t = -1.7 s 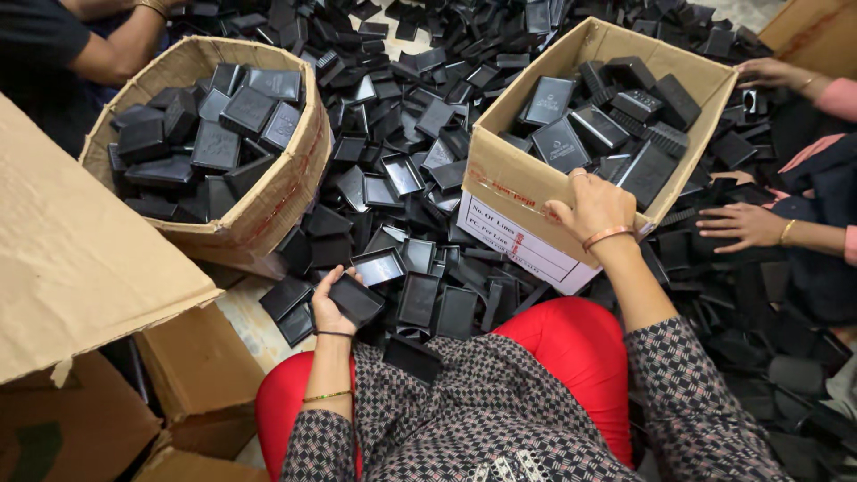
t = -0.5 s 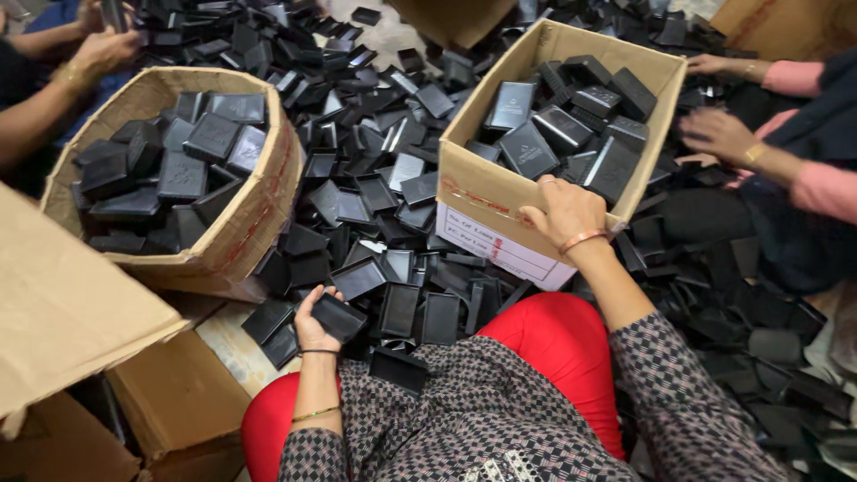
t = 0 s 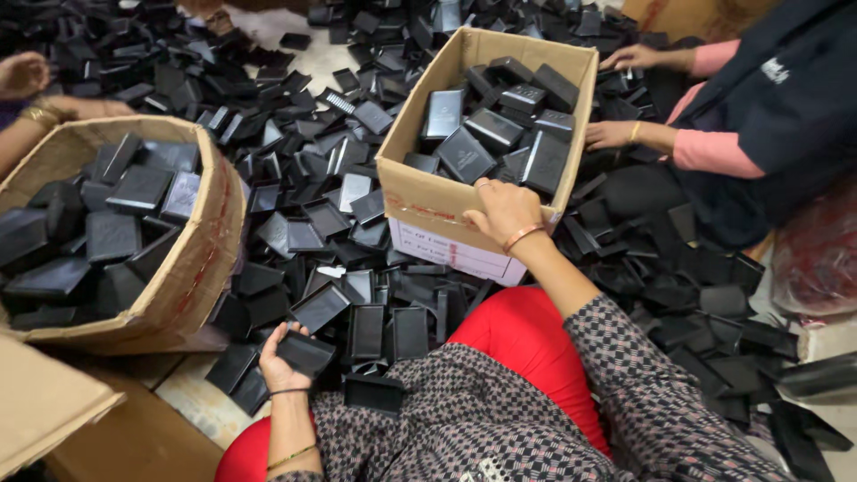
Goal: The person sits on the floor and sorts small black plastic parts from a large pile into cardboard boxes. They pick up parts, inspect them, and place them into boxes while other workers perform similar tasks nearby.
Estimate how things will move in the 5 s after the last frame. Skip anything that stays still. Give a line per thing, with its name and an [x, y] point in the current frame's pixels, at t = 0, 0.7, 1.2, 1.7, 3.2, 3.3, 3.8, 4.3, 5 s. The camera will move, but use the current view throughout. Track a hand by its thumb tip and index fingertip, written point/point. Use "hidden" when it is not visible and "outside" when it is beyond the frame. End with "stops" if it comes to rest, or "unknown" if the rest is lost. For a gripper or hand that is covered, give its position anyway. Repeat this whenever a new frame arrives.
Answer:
cardboard box with white label: [485, 154] [476, 181] [445, 189] hidden [487, 129] stops
black plastic case half: [304, 353] [299, 353] [297, 335] [310, 374] [319, 371] [324, 363] [351, 361] [367, 350] hidden
left hand: [276, 325]/[284, 321] [261, 329]/[274, 324] [292, 321]/[290, 324] [264, 342]/[286, 336] [259, 347]/[310, 335] [269, 345]/[313, 335] [325, 349]/[320, 347] [358, 344]/[351, 337] [148, 246]/[97, 246]
right hand: [464, 217]/[484, 195] [479, 201]/[505, 177] [482, 190]/[507, 173] [313, 243]/[318, 222] [356, 423]/[342, 363] [357, 388]/[355, 347] [373, 360]/[378, 339] [381, 332]/[376, 318] [397, 288]/[389, 273]

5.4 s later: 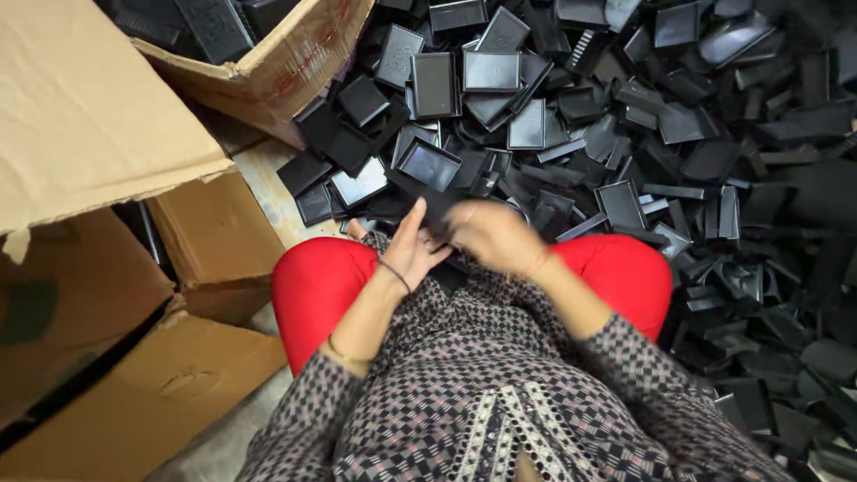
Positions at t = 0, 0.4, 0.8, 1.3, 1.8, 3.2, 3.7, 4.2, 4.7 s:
black plastic case half: [428, 208] [374, 231] [418, 260] [434, 264] [430, 221] hidden hidden hidden hidden
black plastic case lid: hidden hidden [522, 174] [472, 209] [426, 210] hidden hidden hidden hidden
black plastic case half: hidden hidden hidden hidden hidden [349, 206] [452, 221] [442, 222] [441, 215]
black plastic case lid: hidden hidden hidden hidden hidden [449, 171] [472, 217] [448, 216] [444, 207]
left hand: [417, 208]/[431, 207] [357, 202]/[351, 193] [417, 205]/[429, 207] [432, 202]/[445, 211] [441, 204]/[421, 171] [348, 196]/[331, 166] [467, 192]/[464, 185] [397, 170]/[436, 159] [447, 199]/[440, 163]
right hand: [464, 237]/[457, 220] [445, 206]/[452, 172] [533, 183]/[541, 181] [464, 251]/[478, 202] [439, 266]/[446, 224] [456, 180]/[441, 155] [461, 237]/[476, 206] [448, 248]/[455, 215] [466, 225]/[454, 214]

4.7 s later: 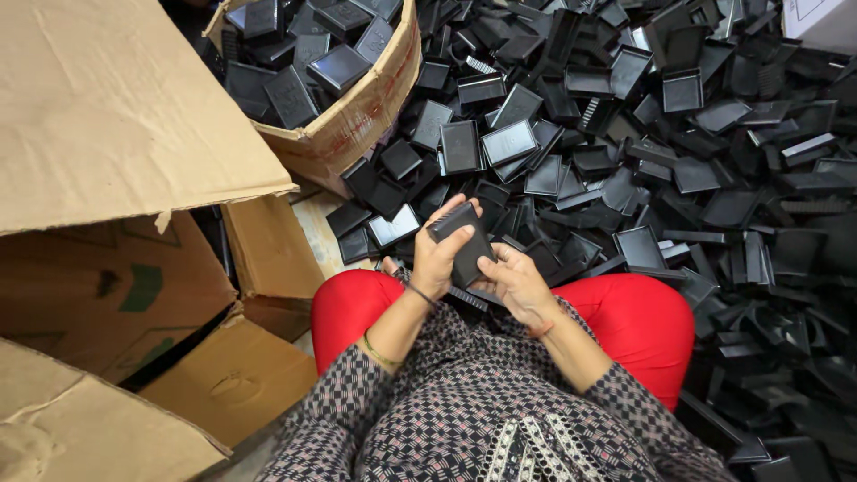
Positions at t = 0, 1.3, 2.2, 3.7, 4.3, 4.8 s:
black plastic case: hidden [476, 227] [448, 246] [442, 242] [401, 152] hidden
left hand: [466, 231]/[462, 203] [479, 205]/[474, 197] [391, 216]/[428, 204] [435, 222]/[425, 198] [378, 137]/[377, 145] [423, 203]/[399, 192]
right hand: [485, 257]/[475, 250] [474, 254]/[478, 215] [466, 278]/[472, 244] [450, 274]/[463, 243] [493, 246]/[495, 227] [462, 188]/[464, 170]

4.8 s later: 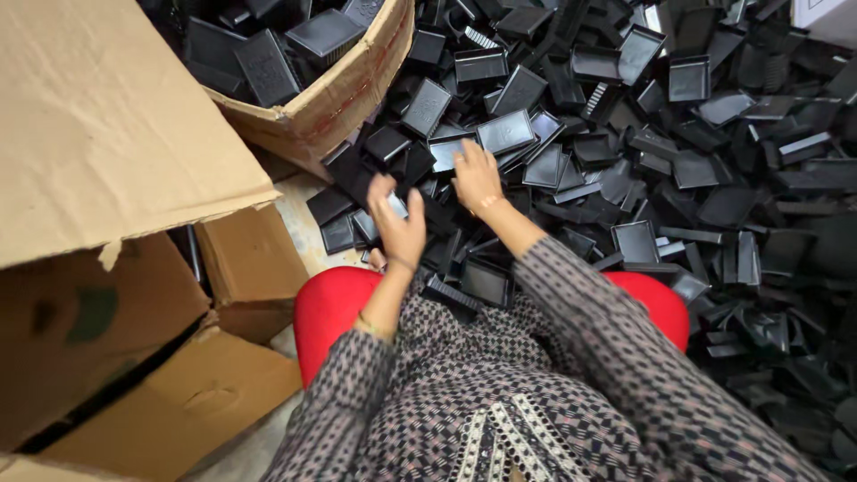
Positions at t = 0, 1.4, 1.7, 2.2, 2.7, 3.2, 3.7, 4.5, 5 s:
black plastic case half: [450, 153] [426, 214] [425, 211] [421, 204] [440, 215] hidden hidden hidden hidden
black plastic case lid: hidden [448, 194] [440, 206] [432, 200] [451, 212] hidden hidden hidden hidden
black plastic case half: hidden hidden hidden hidden hidden hidden [485, 175] [423, 192] [432, 204]
black plastic case lid: hidden hidden hidden hidden hidden hidden hidden [454, 143] [446, 197]
left hand: [413, 191]/[387, 178] [399, 175]/[431, 183] [394, 173]/[438, 176] [422, 187]/[422, 163] [438, 181]/[431, 203] [334, 189]/[324, 191] [443, 183]/[436, 172] [399, 173]/[428, 171] [408, 176]/[455, 179]
right hand: [453, 173]/[456, 154] [439, 217]/[460, 182] [437, 231]/[450, 200] [450, 210]/[447, 201] [461, 216]/[461, 216] [364, 130]/[370, 118] [489, 166]/[494, 163] [442, 165]/[449, 120] [454, 231]/[425, 175]

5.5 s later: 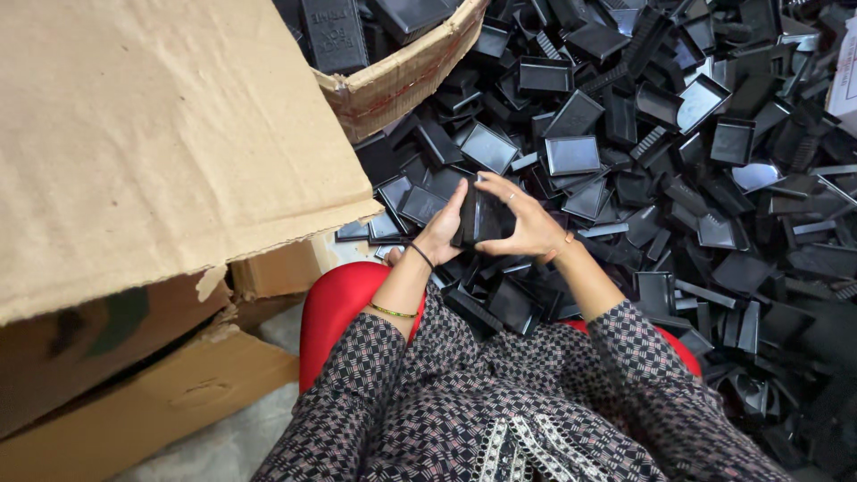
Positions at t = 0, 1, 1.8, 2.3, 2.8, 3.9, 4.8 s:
black plastic case lid: [489, 214] [469, 213] hidden hidden hidden hidden hidden
black plastic case half: hidden hidden hidden [524, 185] [447, 220] [455, 220] outside
black plastic case lid: hidden hidden hidden hidden [480, 143] [462, 216] outside
left hand: [461, 181]/[494, 196] [436, 165]/[432, 201] [415, 169]/[410, 182] [481, 204]/[451, 177] [442, 204]/[435, 189] [417, 171]/[454, 175] [369, 174]/[402, 172]
right hand: [484, 249]/[480, 183] [465, 227]/[477, 213] [421, 224]/[429, 189] [503, 209]/[520, 200] [485, 129]/[495, 105] [452, 239]/[464, 208] [511, 9]/[490, 0]

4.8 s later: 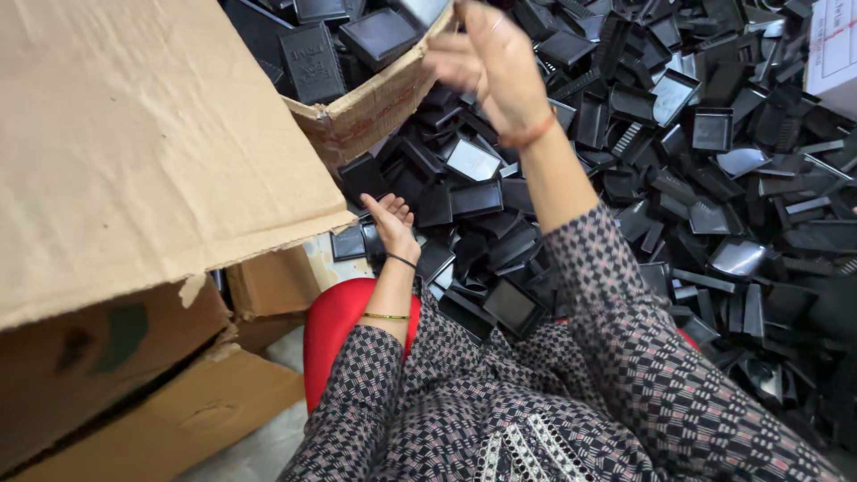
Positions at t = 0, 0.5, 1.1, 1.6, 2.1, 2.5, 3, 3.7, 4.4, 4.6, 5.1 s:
black plastic case half: hidden [449, 149] [424, 225] [434, 230] [429, 227] [430, 207] hidden hidden hidden hidden hidden
black plastic case lid: hidden hidden [529, 123] [459, 203] [433, 223] [433, 205] hidden hidden hidden hidden hidden
black plastic case half: hidden hidden hidden [463, 161] [463, 161] [463, 161] [457, 163] [424, 238] [478, 211] [464, 207] outside
black plastic case lid: hidden hidden hidden hidden hidden hidden hidden [452, 196] [483, 207] [466, 203] outside
left hand: [362, 193]/[394, 189] [397, 187]/[410, 192] [394, 185]/[419, 182] [403, 186]/[445, 190] [384, 186]/[428, 196] [369, 180]/[407, 191] [383, 188]/[416, 196] [395, 183]/[418, 180] [454, 207]/[464, 210] [446, 197]/[452, 200] [382, 190]/[411, 194]
right hand: [472, 25]/[453, 20] [452, 152]/[461, 141] [508, 127]/[547, 94] [449, 220]/[464, 181] [441, 252]/[447, 218] [442, 212]/[445, 211] [454, 162]/[470, 123] [462, 204]/[467, 199] [504, 208]/[499, 201] [480, 213]/[479, 204] [454, 12]/outside

